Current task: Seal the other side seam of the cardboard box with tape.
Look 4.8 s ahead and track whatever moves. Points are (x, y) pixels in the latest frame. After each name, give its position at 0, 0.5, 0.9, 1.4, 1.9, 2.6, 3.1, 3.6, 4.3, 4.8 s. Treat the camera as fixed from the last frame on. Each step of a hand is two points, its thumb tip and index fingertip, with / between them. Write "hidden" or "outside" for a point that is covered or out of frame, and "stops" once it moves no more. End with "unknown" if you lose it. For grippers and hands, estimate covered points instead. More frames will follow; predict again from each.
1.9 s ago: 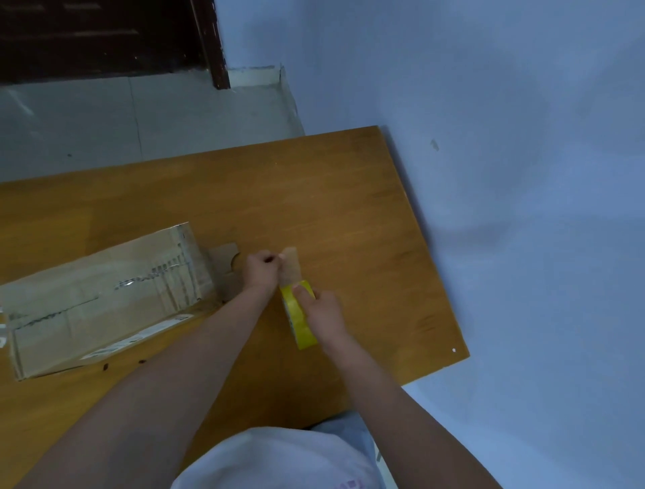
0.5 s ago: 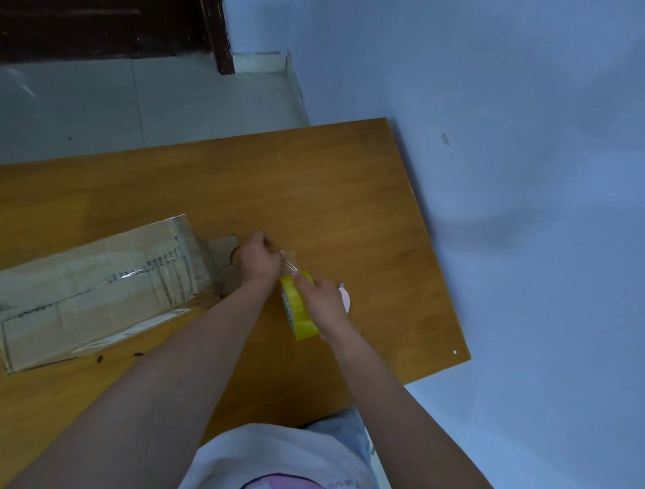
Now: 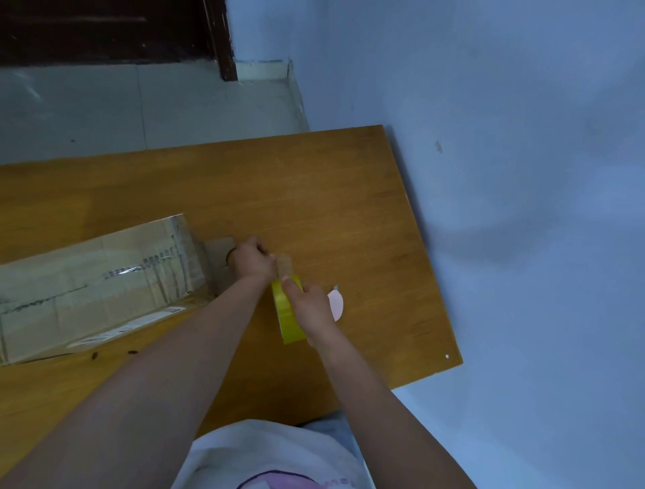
brown cardboard box: (103, 289) (103, 289) (103, 289) (111, 289) (125, 298) (121, 306) (123, 305) (123, 304) (121, 305) (116, 306)
left hand: (269, 253)/(264, 251) (275, 260)/(253, 243) (279, 224)/(276, 219) (139, 224)/(131, 197) (167, 265)/(160, 237) (170, 279)/(165, 250) (171, 281)/(163, 250) (168, 284)/(165, 252) stops
right hand: (283, 275)/(296, 299) (278, 268)/(281, 280) (296, 273)/(301, 281) (235, 263)/(242, 247) (196, 273)/(211, 268) (197, 271)/(192, 298) (190, 267)/(188, 278) (192, 257)/(184, 265) (196, 314)/(201, 283) (192, 307)/(201, 288)

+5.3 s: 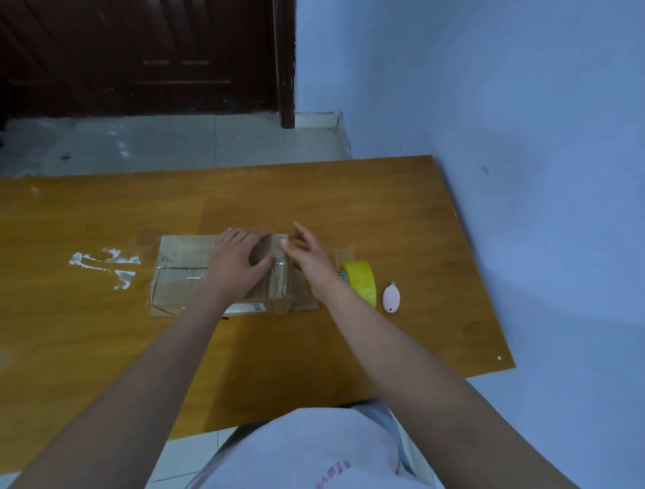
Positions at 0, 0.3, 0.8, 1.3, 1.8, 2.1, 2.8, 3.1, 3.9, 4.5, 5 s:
brown cardboard box: (224, 274) (206, 283) (207, 283) (209, 282) (210, 283) (209, 282) (205, 280) (205, 279) (220, 300) stops
left hand: (273, 252)/(268, 233) (261, 271)/(264, 250) (259, 275)/(262, 255) (260, 275)/(261, 255) (260, 275)/(263, 255) (260, 276)/(262, 255) (258, 273)/(263, 254) (258, 268)/(262, 248) (265, 266)/(258, 248) stops
right hand: (282, 240)/(293, 224) (277, 270)/(277, 250) (280, 269)/(276, 261) (283, 259)/(284, 257) (283, 260)/(287, 264) (288, 263)/(286, 264) (273, 277)/(276, 265) (296, 265)/(275, 259) (290, 322)/(289, 299) (295, 321)/(301, 315) (299, 319)/(300, 308)

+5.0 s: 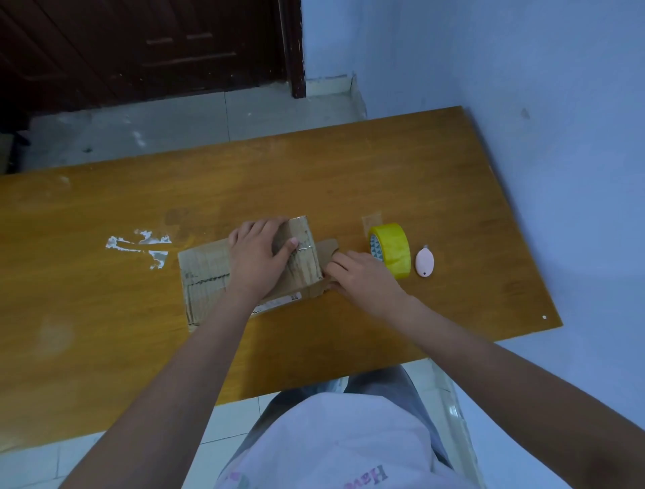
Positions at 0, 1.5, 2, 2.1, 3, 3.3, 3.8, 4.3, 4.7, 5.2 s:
brown cardboard box: (250, 271) (250, 271) (249, 272) (249, 272) (258, 253) (261, 237) (258, 257) (258, 250) (254, 253) (257, 257)
left hand: (293, 235)/(284, 217) (293, 233)/(283, 216) (295, 233)/(284, 217) (293, 234)/(283, 218) (295, 236)/(285, 218) (272, 230)/(227, 218) (298, 239)/(256, 195) (280, 270)/(292, 216) (296, 224)/(290, 196) (314, 226)/(301, 212)
right hand: (332, 287)/(333, 275) (319, 265)/(327, 255) (321, 271)/(320, 265) (322, 263)/(321, 264) (312, 231)/(320, 232) (301, 240)/(319, 243) (274, 276)/(294, 290) (294, 215)/(309, 187) (302, 236)/(311, 201) (330, 219)/(331, 202)

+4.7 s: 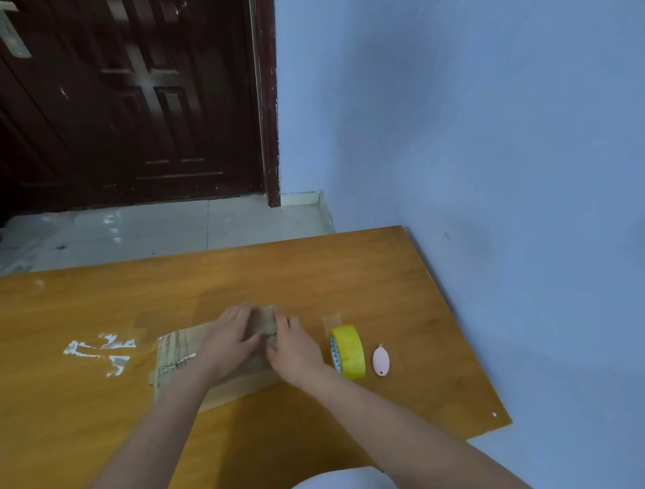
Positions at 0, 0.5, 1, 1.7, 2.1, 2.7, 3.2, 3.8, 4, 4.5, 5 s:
yellow roll of packing tape: (347, 352) (347, 352) (347, 352) (347, 352) (347, 352) (348, 355) (350, 356) (369, 326) (367, 306) (270, 364) (258, 420)
left hand: (261, 328)/(258, 302) (277, 331)/(267, 316) (277, 330)/(268, 316) (279, 331)/(275, 306) (340, 314)/(326, 316) (334, 329)/(336, 330) (347, 308)/(348, 313) (355, 277)/(356, 282) (338, 245)/(339, 249) (256, 284)/(256, 287) (254, 331)/(254, 332)
right hand: (266, 339)/(276, 306) (292, 323)/(293, 307) (352, 317)/(357, 326) (337, 325)/(340, 335) (336, 329)/(335, 334) (339, 327)/(339, 329) (346, 333)/(349, 327) (366, 320)/(363, 324) (362, 302)/(361, 303) (262, 352)/(259, 346) (250, 404)/(245, 398)

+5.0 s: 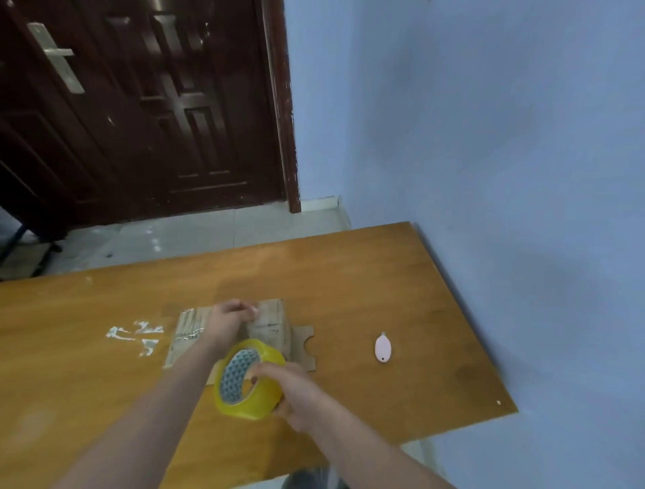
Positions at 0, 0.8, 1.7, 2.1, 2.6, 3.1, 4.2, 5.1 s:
brown cardboard box: (230, 339) (248, 331) stops
yellow roll of packing tape: (249, 380) (296, 321) (292, 297) (294, 304) (309, 316) (305, 317) (297, 319) (300, 328)
left hand: (257, 313)/(256, 313) (269, 269)/(268, 272) (270, 251)/(271, 255) (272, 257)/(273, 265) (271, 256)/(273, 261) (257, 253)/(268, 260) (276, 257)/(273, 261) (274, 265)/(276, 270)
right hand: (246, 371)/(244, 367) (293, 329)/(302, 314) (294, 274)/(301, 289) (293, 275)/(297, 292) (301, 288)/(315, 307) (298, 295)/(315, 310) (297, 299)/(304, 314) (308, 301)/(315, 320)

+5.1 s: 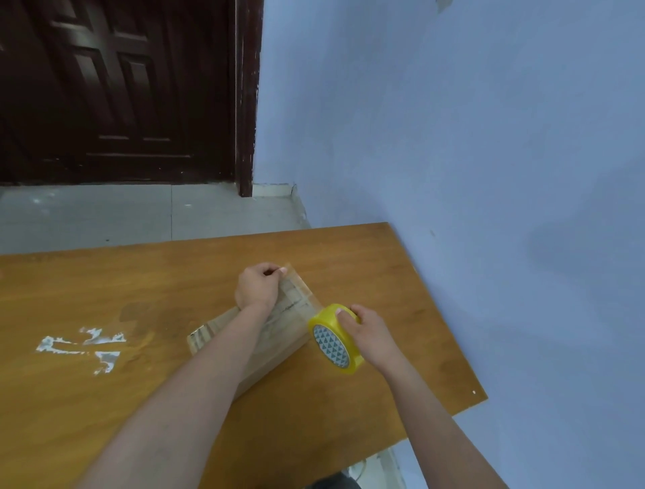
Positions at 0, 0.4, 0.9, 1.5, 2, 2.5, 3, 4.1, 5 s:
left hand: (283, 265)/(283, 270) (283, 265)/(281, 270) (283, 261)/(281, 270) (283, 260)/(280, 269) (283, 260)/(280, 268) (284, 262)/(281, 267) (284, 261)/(282, 267) (289, 273)/(274, 280) (272, 258)/(267, 262)
right hand: (336, 308)/(341, 327) (341, 315)/(349, 334) (338, 319)/(350, 334) (337, 318)/(347, 332) (337, 320)/(341, 334) (336, 322)/(341, 335) (340, 320)/(344, 336) (335, 319)/(338, 327) (333, 322)/(341, 334)

